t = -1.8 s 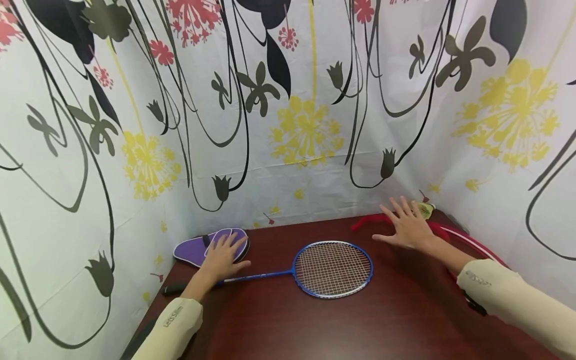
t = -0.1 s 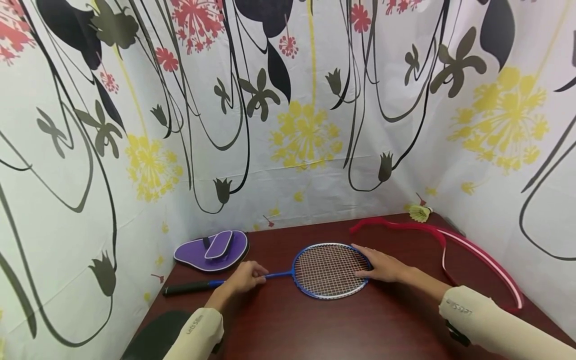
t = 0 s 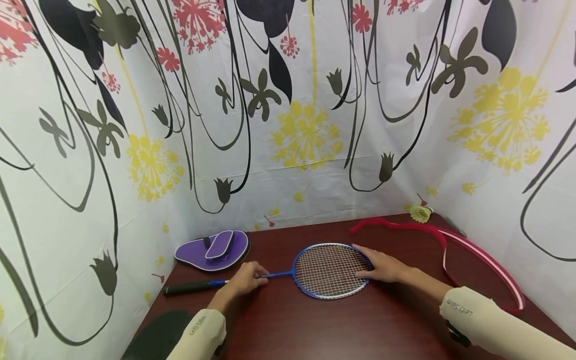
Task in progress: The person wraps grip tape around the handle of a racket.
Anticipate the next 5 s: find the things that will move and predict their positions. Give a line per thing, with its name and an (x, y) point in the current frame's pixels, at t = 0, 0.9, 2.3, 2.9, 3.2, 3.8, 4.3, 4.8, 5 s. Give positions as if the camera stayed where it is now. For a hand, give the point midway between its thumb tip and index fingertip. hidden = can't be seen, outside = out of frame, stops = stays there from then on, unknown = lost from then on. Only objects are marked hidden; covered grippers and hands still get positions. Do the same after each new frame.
blue badminton racket: (284, 274) (291, 246) (306, 191) (300, 182) (300, 184) (299, 179) (294, 180) (280, 178) (276, 179)
left hand: (273, 278) (281, 253) (310, 208) (310, 199) (309, 205) (316, 246) (315, 244) (311, 239) (310, 238)
right hand: (360, 259) (364, 221) (318, 204) (308, 231) (308, 234) (308, 227) (314, 222) (348, 220) (355, 222)

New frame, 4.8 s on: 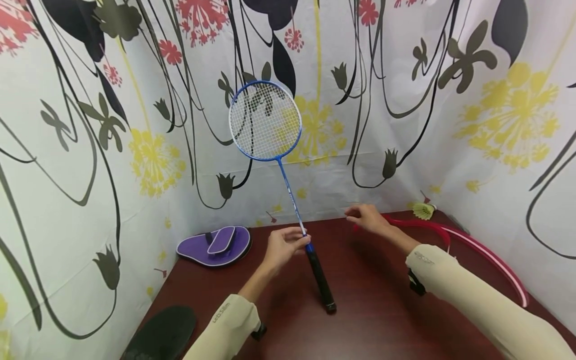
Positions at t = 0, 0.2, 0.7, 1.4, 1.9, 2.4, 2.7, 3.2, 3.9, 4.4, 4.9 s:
red grip tape: (446, 232) (446, 232) (446, 232) (441, 230) (440, 244) (430, 258) (420, 259) (424, 265) stops
left hand: (314, 236) (313, 234) (312, 232) (314, 231) (314, 231) (315, 231) (317, 231) (317, 231) (316, 231) (315, 237) (314, 248)
right hand: (351, 216) (358, 219) (360, 221) (355, 232) (345, 237) (334, 238) (327, 240) (321, 246) (317, 246) stops

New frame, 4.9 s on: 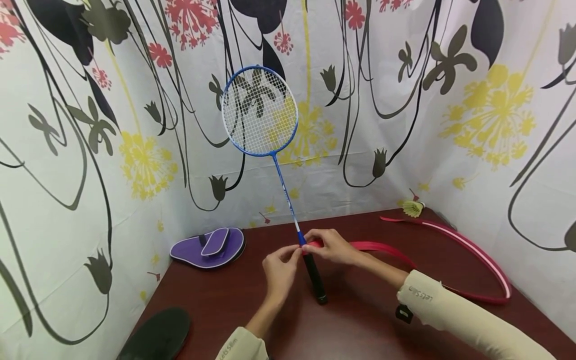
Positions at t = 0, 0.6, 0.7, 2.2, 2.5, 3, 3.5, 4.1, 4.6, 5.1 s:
blue badminton racket: (279, 170) (276, 175) (276, 174) (258, 177) (256, 180) (250, 186) (252, 185) (253, 186) (251, 187) (256, 183)
red grip tape: (406, 259) (411, 265) (411, 266) (488, 302) (488, 302) (485, 303) (483, 303) (484, 302) (483, 302) (478, 300)
right hand: (308, 247) (304, 251) (303, 251) (305, 253) (305, 254) (304, 254) (303, 256) (302, 255) (303, 258) (305, 261)

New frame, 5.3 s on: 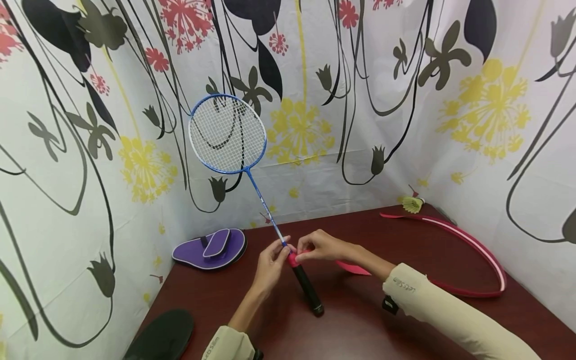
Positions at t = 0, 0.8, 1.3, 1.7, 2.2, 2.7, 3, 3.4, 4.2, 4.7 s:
blue badminton racket: (254, 184) (247, 193) (248, 189) (250, 188) (250, 188) (250, 192) (247, 193) (250, 191) (245, 193) (243, 194)
red grip tape: (475, 294) (472, 292) (470, 290) (468, 287) (468, 287) (467, 286) (466, 286) (463, 284) (456, 281) (454, 280)
left hand: (294, 241) (290, 241) (288, 238) (288, 239) (288, 240) (288, 238) (287, 238) (286, 238) stops

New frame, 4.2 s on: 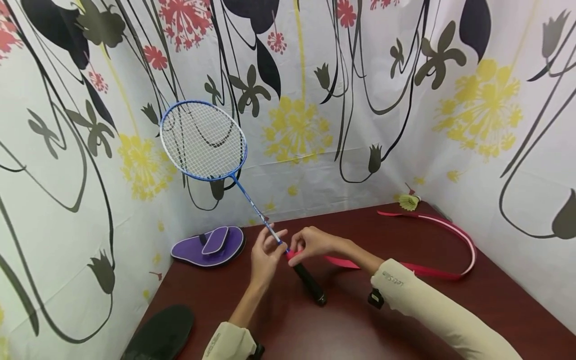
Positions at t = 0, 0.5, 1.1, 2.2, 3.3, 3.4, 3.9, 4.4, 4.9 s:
blue badminton racket: (244, 191) (242, 192) (241, 189) (242, 188) (232, 193) stops
red grip tape: (450, 276) (448, 275) (444, 272) (436, 269) (431, 265) (431, 265) (428, 264) stops
left hand: (286, 233) (283, 231) (280, 228) (280, 230) (271, 230) stops

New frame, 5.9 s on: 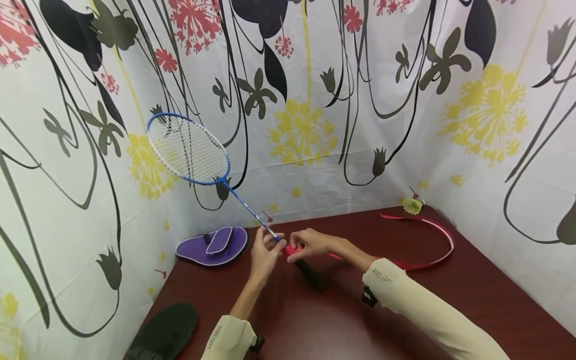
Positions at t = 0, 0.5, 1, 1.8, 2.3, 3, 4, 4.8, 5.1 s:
red grip tape: (429, 265) (430, 263) (433, 262) (426, 262) (420, 261) (419, 261) (418, 260) (408, 261) (407, 258)
right hand: (297, 255) (301, 254) (304, 254) (300, 260) (300, 261) (303, 261) (298, 264) (296, 268) (301, 265)

